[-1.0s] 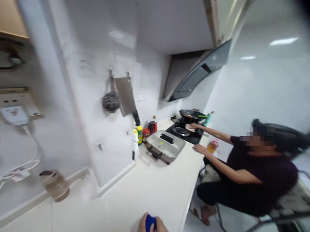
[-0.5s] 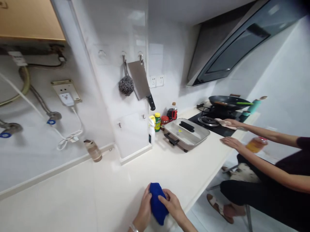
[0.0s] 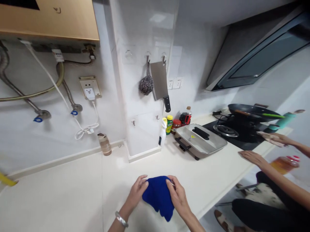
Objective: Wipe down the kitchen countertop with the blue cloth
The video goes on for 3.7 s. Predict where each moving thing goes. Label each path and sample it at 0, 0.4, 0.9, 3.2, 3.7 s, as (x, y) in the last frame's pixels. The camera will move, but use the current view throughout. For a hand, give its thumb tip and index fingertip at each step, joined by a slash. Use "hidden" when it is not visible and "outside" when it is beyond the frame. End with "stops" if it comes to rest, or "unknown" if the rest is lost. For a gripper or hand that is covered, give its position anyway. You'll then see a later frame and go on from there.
blue cloth: (158, 195) (163, 202) (160, 194) (172, 165) (164, 184)
left hand: (150, 186)/(150, 179) (158, 207)/(158, 191) (138, 184)/(138, 178) unknown
right hand: (167, 181)/(165, 182) (166, 184)/(165, 186) (172, 173)/(172, 168) (167, 161)/(168, 155) (160, 181)/(160, 173)

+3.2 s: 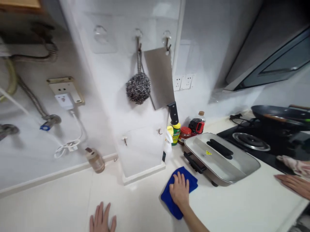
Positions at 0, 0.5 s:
blue cloth: (179, 191) (168, 226)
right hand: (172, 185)/(174, 176) (162, 220)/(162, 204)

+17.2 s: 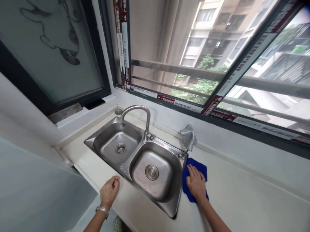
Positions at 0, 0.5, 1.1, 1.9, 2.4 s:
blue cloth: (195, 180) (184, 220) (197, 178) (192, 165) (183, 199)
right hand: (190, 177)/(188, 166) (183, 225)/(175, 207) (193, 175)/(191, 164) (189, 162)/(186, 157) (181, 198)/(175, 191)

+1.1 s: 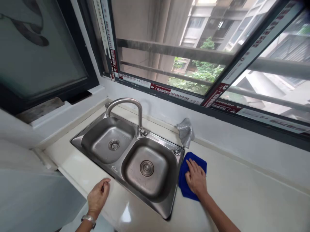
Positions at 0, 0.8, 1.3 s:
blue cloth: (192, 175) (188, 162) (178, 200)
right hand: (188, 172)/(187, 161) (184, 158)/(182, 153) (176, 198)/(169, 191)

